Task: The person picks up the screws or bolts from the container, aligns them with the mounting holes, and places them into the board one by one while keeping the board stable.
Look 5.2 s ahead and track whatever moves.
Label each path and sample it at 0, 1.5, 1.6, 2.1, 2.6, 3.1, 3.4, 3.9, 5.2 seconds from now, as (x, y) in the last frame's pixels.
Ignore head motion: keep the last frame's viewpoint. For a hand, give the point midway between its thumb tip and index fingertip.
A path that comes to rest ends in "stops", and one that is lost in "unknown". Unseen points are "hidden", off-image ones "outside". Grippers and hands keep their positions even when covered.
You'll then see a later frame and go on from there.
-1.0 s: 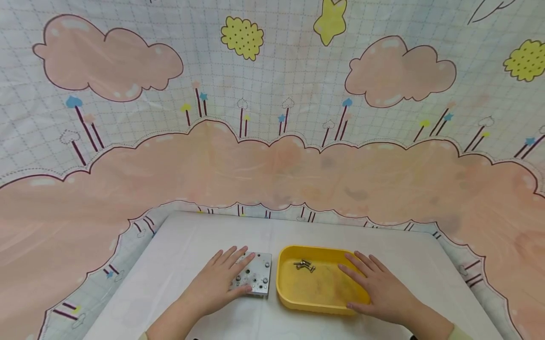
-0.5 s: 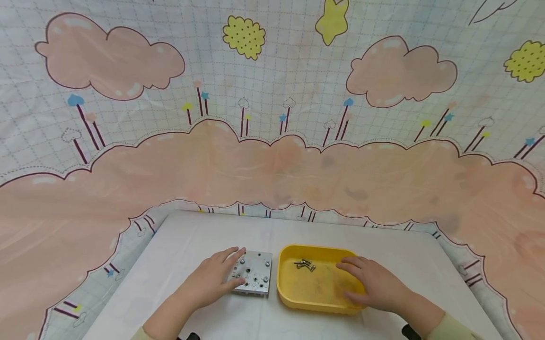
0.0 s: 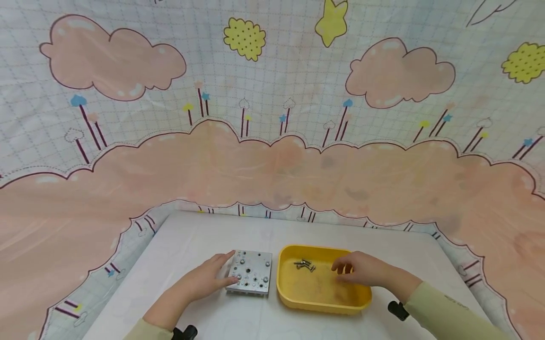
small silver screw: (311, 268) (311, 268) (311, 269) (312, 269) (314, 267) (312, 265) (306, 260) (291, 251) (249, 248)
right hand: (328, 277) (308, 270) (309, 270) (310, 273) (311, 269) (307, 265) (302, 261) (286, 250) (245, 247)

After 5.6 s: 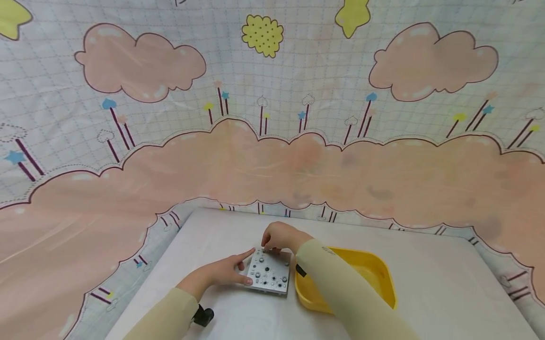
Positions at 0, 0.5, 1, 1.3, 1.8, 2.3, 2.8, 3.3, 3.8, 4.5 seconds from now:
right hand: (259, 249) (258, 250) (257, 252) (257, 252) (256, 250) (264, 243) (289, 248) (316, 264) (324, 270) (325, 272)

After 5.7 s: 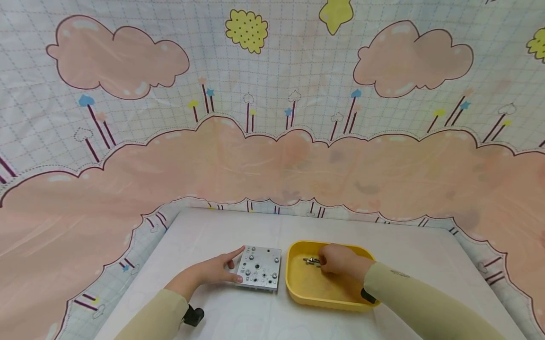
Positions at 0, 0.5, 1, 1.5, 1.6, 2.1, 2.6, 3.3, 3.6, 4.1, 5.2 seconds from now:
small silver screw: (320, 265) (321, 266) (316, 262) (308, 252) (305, 250) (284, 244) (273, 243) (268, 247) stops
right hand: (317, 267) (316, 266) (311, 261) (302, 251) (299, 250) (278, 242) (267, 240) (263, 246) (263, 247) (261, 250) (263, 241)

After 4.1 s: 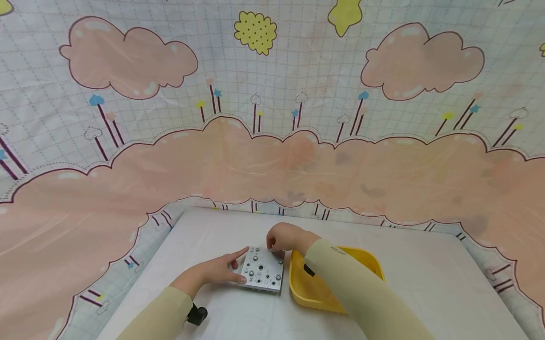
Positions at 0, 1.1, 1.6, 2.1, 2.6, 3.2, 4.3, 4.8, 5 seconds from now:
right hand: (265, 251) (267, 242) (282, 243) (307, 254) (315, 263) (317, 265) (324, 270) stops

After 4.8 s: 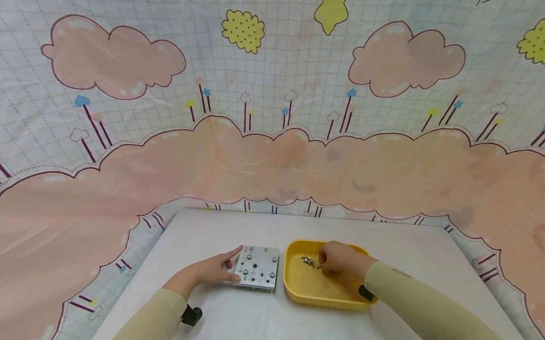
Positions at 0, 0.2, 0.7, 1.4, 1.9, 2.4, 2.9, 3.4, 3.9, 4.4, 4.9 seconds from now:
small silver screw: (319, 266) (319, 265) (315, 258) (299, 249) (277, 246) (256, 244) (248, 244) (247, 245) stops
right hand: (317, 266) (315, 265) (309, 255) (292, 247) (271, 243) (250, 240) (243, 243) (242, 245) (241, 246) (238, 249) (237, 250)

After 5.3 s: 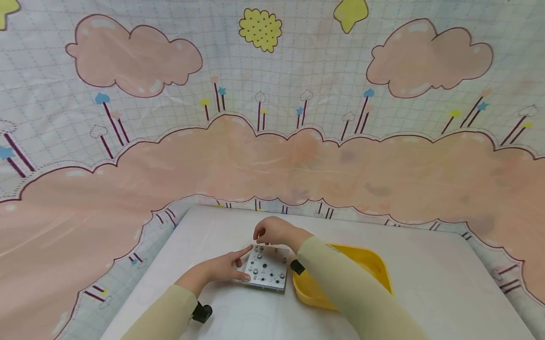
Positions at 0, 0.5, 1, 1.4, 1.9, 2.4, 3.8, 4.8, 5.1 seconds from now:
small silver screw: hidden hidden hidden hidden (322, 265) (323, 266) (326, 268) (314, 253) (301, 251)
right hand: (251, 241) (265, 237) (287, 246) (310, 258) (318, 265) (318, 266) (321, 267) (307, 253) (294, 251)

